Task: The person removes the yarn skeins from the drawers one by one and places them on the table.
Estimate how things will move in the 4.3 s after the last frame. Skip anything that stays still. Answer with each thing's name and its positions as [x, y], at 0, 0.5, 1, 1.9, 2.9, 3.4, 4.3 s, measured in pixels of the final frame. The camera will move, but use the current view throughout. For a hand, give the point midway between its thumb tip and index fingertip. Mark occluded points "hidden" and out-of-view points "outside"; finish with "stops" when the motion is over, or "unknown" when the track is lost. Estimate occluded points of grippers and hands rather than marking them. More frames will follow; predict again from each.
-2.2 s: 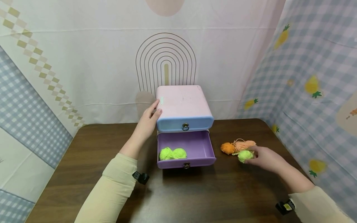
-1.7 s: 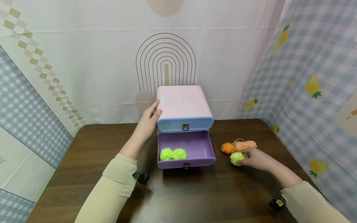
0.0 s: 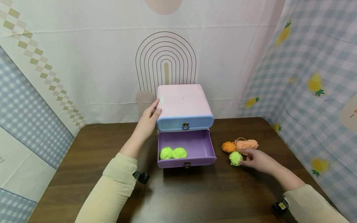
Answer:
right hand: [238, 156] [237, 156] [236, 154] [239, 151] [233, 145] [222, 141] [191, 145]

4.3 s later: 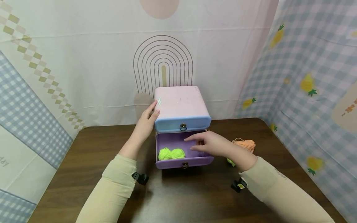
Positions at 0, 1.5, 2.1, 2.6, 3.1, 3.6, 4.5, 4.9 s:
long neon green yarn skein: [172, 154] [172, 154] [173, 154] [175, 154] [175, 152] [177, 148] [193, 139] [205, 137]
right hand: [189, 145] [175, 154] [179, 156] [182, 157] [181, 153] [183, 148] [199, 141] [211, 139]

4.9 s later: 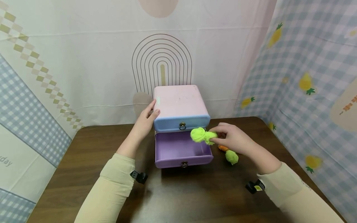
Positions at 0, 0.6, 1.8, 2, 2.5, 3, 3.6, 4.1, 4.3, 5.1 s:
long neon green yarn skein: [204, 136] [222, 141] [248, 153] [248, 154] [246, 155] stops
right hand: [210, 138] [228, 143] [253, 153] [253, 154] [251, 153] [249, 152] [251, 151] [248, 149] [246, 149] [235, 151]

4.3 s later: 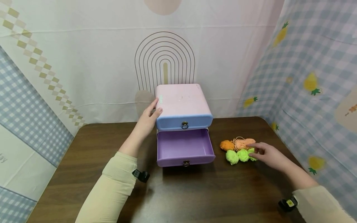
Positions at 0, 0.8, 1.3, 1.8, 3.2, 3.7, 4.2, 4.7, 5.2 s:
right hand: [248, 150] [238, 151] [230, 153] [224, 156] [200, 171] [196, 172] [194, 173] stops

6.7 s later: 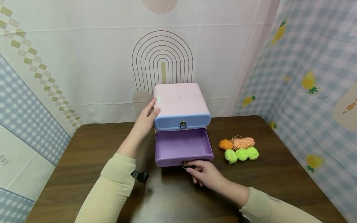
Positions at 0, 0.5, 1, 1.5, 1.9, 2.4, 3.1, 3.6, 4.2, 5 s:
purple drawer with ring pull: [184, 150] [184, 149] [183, 148] [183, 146] [183, 143] [183, 140] [181, 135] stops
right hand: [186, 168] [187, 167] [186, 165] [186, 160] [186, 154] [185, 147] [184, 141] [183, 140] [187, 143] [188, 146]

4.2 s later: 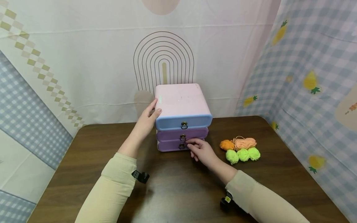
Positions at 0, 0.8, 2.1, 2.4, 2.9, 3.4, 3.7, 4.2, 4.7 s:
right hand: [188, 143] [189, 146] [185, 151] [184, 151] [183, 149] [183, 149] [183, 150] [183, 151] [184, 153]

